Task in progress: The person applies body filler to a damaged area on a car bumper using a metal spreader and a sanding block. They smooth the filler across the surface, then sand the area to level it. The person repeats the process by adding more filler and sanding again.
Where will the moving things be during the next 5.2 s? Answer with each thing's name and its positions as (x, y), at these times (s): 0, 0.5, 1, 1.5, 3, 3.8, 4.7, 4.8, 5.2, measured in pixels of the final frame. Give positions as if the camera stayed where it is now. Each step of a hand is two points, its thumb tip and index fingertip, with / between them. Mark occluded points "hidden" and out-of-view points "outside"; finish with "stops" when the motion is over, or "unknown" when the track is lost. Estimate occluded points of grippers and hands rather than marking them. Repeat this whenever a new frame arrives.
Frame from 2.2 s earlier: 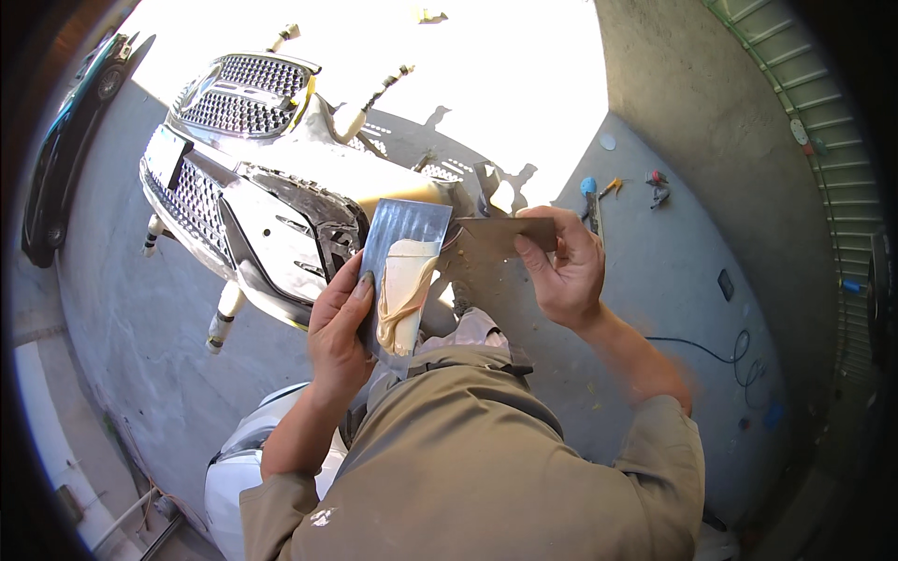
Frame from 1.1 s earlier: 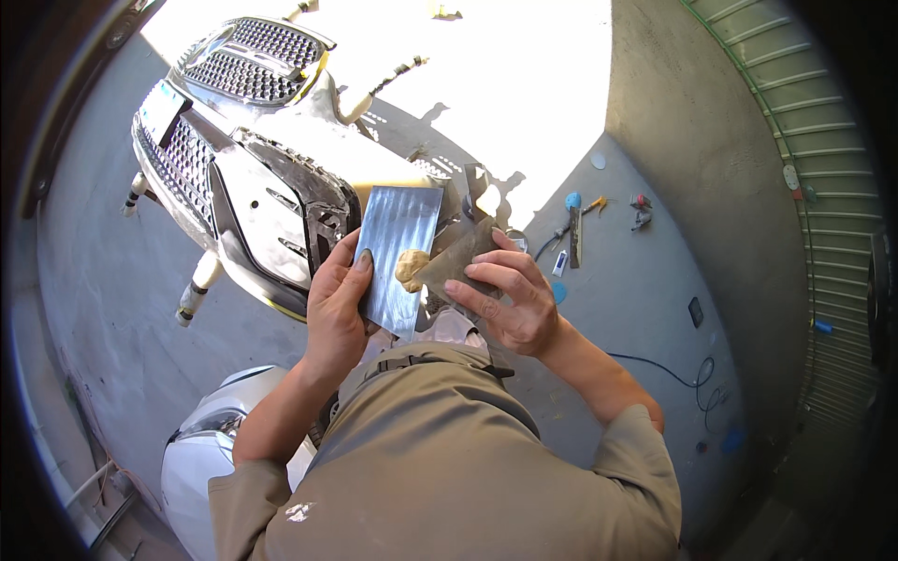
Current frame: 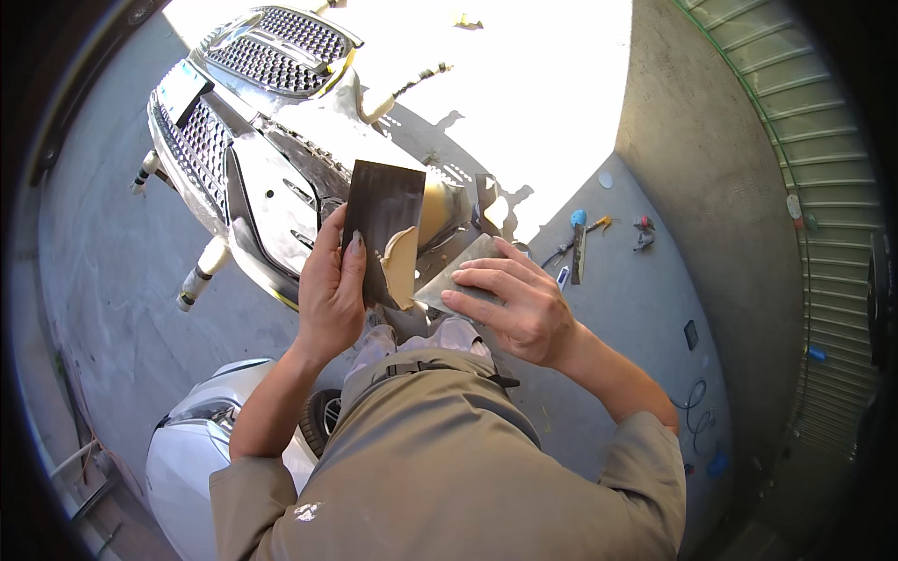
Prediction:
rectangular steel putty plate: (382, 233) (381, 229) (373, 207) (396, 251) (379, 221) (401, 229) (364, 255) (376, 250) (314, 244)
gray-brown filler spreader: (462, 278) (462, 278) (452, 291) (473, 258) (434, 261) (441, 250) (459, 256) (433, 256) (388, 277)
left hand: (372, 241)/(379, 207) (364, 239)/(367, 202) (333, 228)/(330, 179) (358, 251)/(371, 216) (349, 233)/(359, 196) (375, 255)/(368, 201) (331, 261)/(341, 221) (333, 257)/(340, 218) (296, 252)/(303, 216)
right hand: (479, 298)/(443, 289) (481, 296)/(445, 284) (465, 317)/(438, 311) (489, 284)/(455, 270) (453, 290)/(420, 274) (456, 291)/(425, 268) (461, 285)/(427, 274) (450, 289)/(412, 280) (412, 293)/(362, 289)

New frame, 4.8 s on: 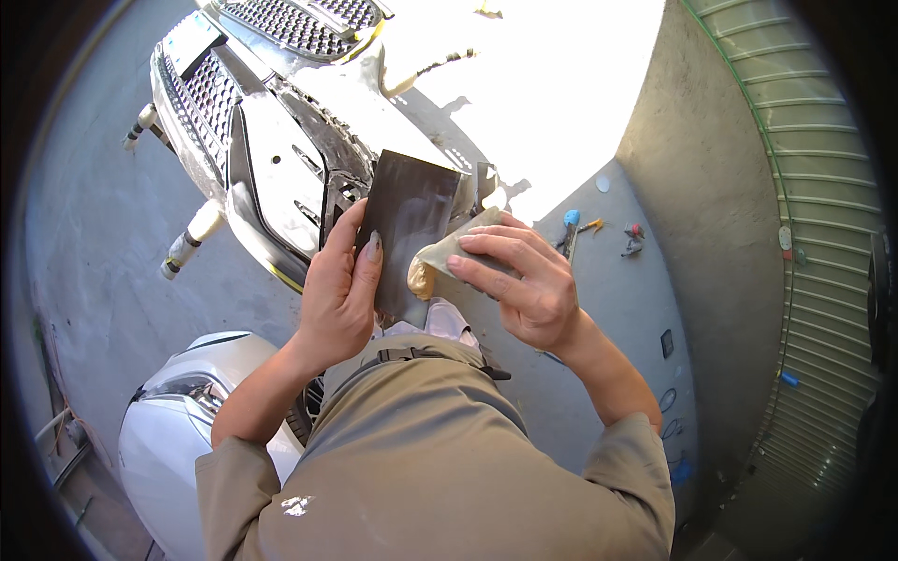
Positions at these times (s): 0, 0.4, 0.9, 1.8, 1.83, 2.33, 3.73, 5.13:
rectangular steel putty plate: (408, 236) (340, 221) (305, 209) (339, 152) (337, 148) (292, 96) (203, 101) (245, 107)
gray-brown filler spreader: (470, 250) (422, 266) (372, 266) (388, 167) (394, 164) (356, 158) (347, 96) (365, 93)
left hand: (361, 238)/(370, 196) (320, 228)/(329, 189) (286, 221)/(302, 179) (307, 145)/(321, 132) (305, 142)/(318, 129) (284, 86)/(294, 78) (208, 115)/(200, 100) (238, 122)/(232, 111)
right hand: (480, 284)/(448, 272) (444, 285)/(395, 277) (392, 285)/(349, 269) (380, 204)/(358, 180) (391, 197)/(367, 174) (367, 177)/(341, 156) (343, 110)/(330, 88) (368, 109)/(358, 89)

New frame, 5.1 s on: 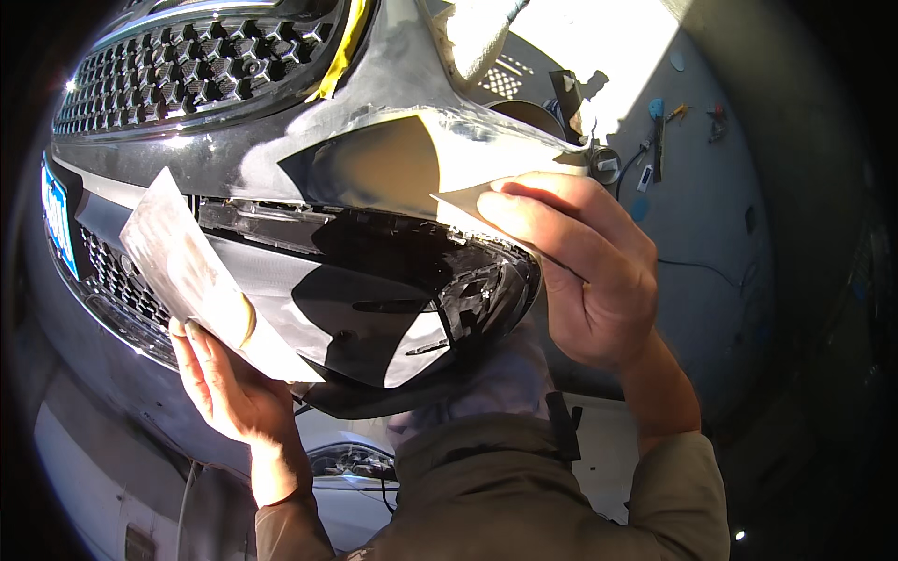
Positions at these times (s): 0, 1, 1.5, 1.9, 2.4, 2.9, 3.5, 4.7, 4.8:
rectangular steel putty plate: (205, 283) (297, 334) (312, 332) (318, 325) (295, 349) (317, 353) (352, 304) (229, 325) (230, 325)
gray-brown filler spreader: (484, 205) (447, 119) (410, 200) (445, 244) (483, 193) (437, 226) (521, 290) (505, 159) (494, 157)
left hand: (223, 330)/(192, 308) (269, 368)/(272, 325) (289, 367)/(287, 322) (300, 372)/(303, 322) (290, 384)/(287, 325) (297, 378)/(297, 333) (344, 355)/(330, 307) (269, 352)/(228, 354) (267, 353)/(230, 356)
right hand: (511, 243)/(471, 219) (465, 172)/(424, 123) (417, 225)/(376, 192) (462, 271)/(421, 244) (494, 214)/(472, 176) (455, 241)/(433, 212) (526, 313)/(505, 276) (489, 190)/(482, 149) (481, 185)/(475, 149)

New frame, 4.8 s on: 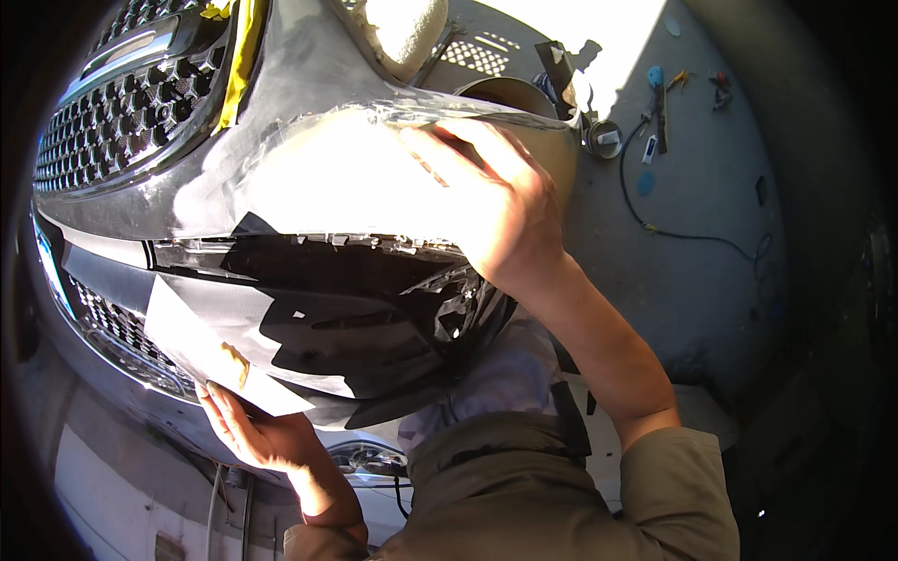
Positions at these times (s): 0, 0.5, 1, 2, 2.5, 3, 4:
rectangular steel putty plate: (210, 351) (217, 355) (226, 351) (237, 349) (243, 346) (250, 349) (513, 299)
gray-brown filler spreader: (446, 149) (442, 185) (469, 141) (508, 130) (467, 244) (478, 140) (583, 368)
left hand: (248, 374)/(213, 381) (253, 376)/(218, 382) (264, 372)/(227, 379) (272, 369)/(237, 375) (276, 367)/(245, 368) (283, 370)/(252, 370) (469, 337)/(484, 290)
right hand: (436, 182)/(422, 142) (437, 203)/(414, 171) (470, 170)/(439, 132) (528, 154)/(496, 121) (463, 255)/(431, 232) (480, 162)/(447, 130) (565, 422)/(546, 437)

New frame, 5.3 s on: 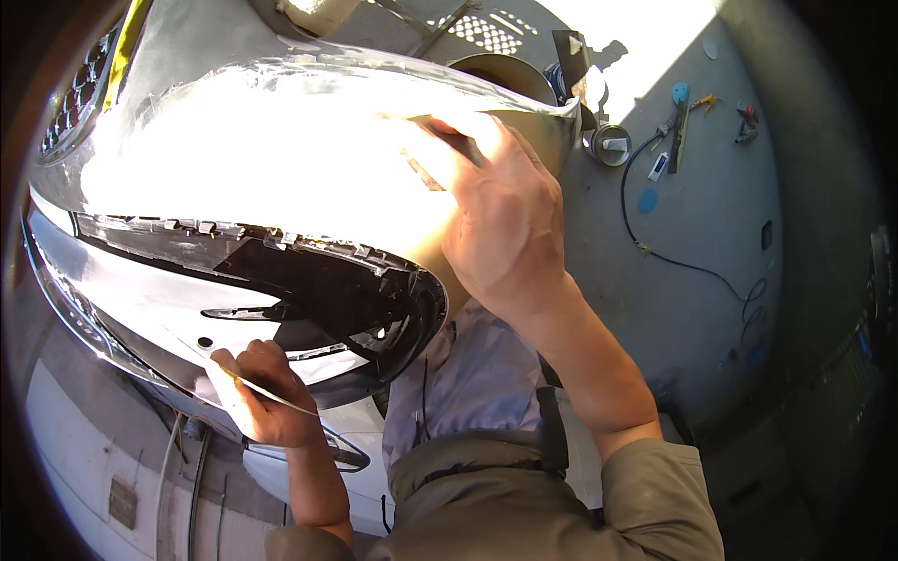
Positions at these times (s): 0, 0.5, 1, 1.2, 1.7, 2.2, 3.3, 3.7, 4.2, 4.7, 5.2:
rectangular steel putty plate: (246, 381) (254, 381) (270, 378) (269, 378) (285, 385) (298, 392) (507, 404) (581, 336) (481, 300) (464, 305) (461, 300)
gray-brown filler spreader: (442, 147) (482, 215) (410, 146) (387, 250) (499, 112) (434, 222) (618, 397) (603, 393) (549, 156) (502, 142) (477, 287)
left hand: (223, 385)/(242, 362) (231, 379)/(252, 360) (264, 391)/(256, 342) (251, 382)/(261, 363) (261, 387)/(267, 374) (275, 389)/(279, 376) (465, 426)/(491, 387) (558, 359)/(565, 328) (470, 302)/(462, 309) (454, 300)/(449, 293) (452, 300)/(446, 295)
right hand: (445, 181)/(411, 143) (520, 238)/(467, 187) (408, 179)/(392, 157) (407, 266)/(360, 239) (536, 144)/(496, 106) (438, 241)/(401, 218) (597, 413)/(584, 412) (598, 421)/(578, 411) (575, 163)/(542, 126) (508, 158)/(479, 127) (474, 302)/(449, 299)

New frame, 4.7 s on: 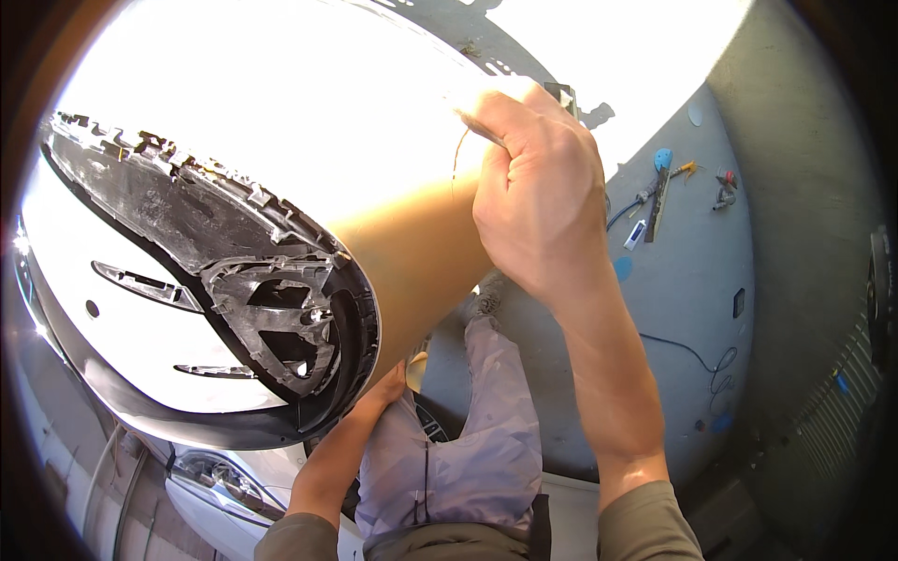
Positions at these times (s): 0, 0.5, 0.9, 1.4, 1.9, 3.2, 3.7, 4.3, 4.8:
gray-brown filler spreader: (480, 128) (428, 315) (417, 271) (400, 198) (425, 318) (430, 310) (433, 293) (437, 272) (532, 201)
left hand: (405, 357)/(402, 350) (403, 358)/(399, 353) (400, 352)/(394, 348) (405, 357)/(402, 350) (398, 363)/(392, 356) (395, 358)/(389, 358) (393, 351)/(386, 355) (400, 359)/(394, 353) (392, 355)/(384, 357)
right hand: (485, 149)/(455, 108) (421, 338)/(386, 323) (514, 109)/(491, 54) (406, 226)/(365, 188) (403, 355)/(386, 342) (414, 350)/(392, 342) (542, 117)/(514, 83) (426, 305)/(406, 281) (554, 225)/(533, 189)

